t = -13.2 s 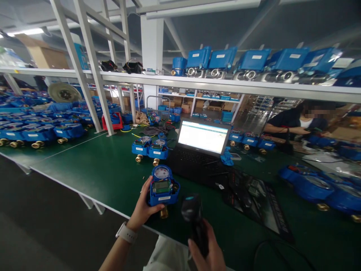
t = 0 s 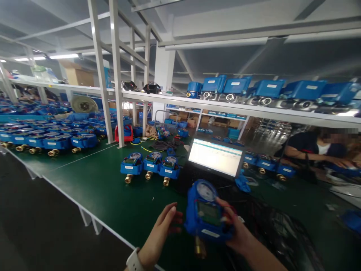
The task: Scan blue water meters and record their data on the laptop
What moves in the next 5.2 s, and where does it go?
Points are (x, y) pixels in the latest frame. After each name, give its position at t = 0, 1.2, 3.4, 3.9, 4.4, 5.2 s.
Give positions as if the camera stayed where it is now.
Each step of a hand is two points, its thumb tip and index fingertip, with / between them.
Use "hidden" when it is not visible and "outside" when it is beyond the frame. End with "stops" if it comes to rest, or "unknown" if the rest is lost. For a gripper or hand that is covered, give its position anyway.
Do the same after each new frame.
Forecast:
blue water meter: (207, 215) (174, 219) (177, 220) stops
black computer mouse: hidden (266, 229) (271, 240) (271, 240) (271, 240) (266, 228)
left hand: (173, 207)/(177, 204) (163, 210)/(159, 205) (165, 209)/(164, 204) stops
right hand: (219, 200)/(206, 205) (259, 228)/(259, 216) (237, 239)/(238, 230) unknown

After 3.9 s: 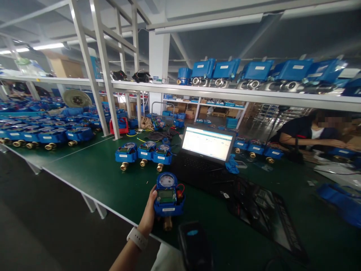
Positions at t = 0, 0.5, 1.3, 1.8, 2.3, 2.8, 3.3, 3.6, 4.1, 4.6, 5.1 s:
black computer mouse: (240, 207) (240, 207) (243, 199) stops

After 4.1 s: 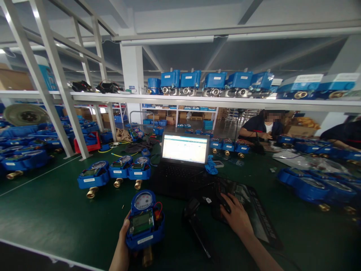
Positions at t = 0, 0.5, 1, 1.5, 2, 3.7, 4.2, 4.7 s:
black handheld barcode scanner: (193, 215) (193, 215) (193, 215) (193, 215) (193, 215) hidden hidden (191, 228)
black computer mouse: (225, 203) (225, 204) (225, 203) (225, 203) (225, 203) (219, 214) stops

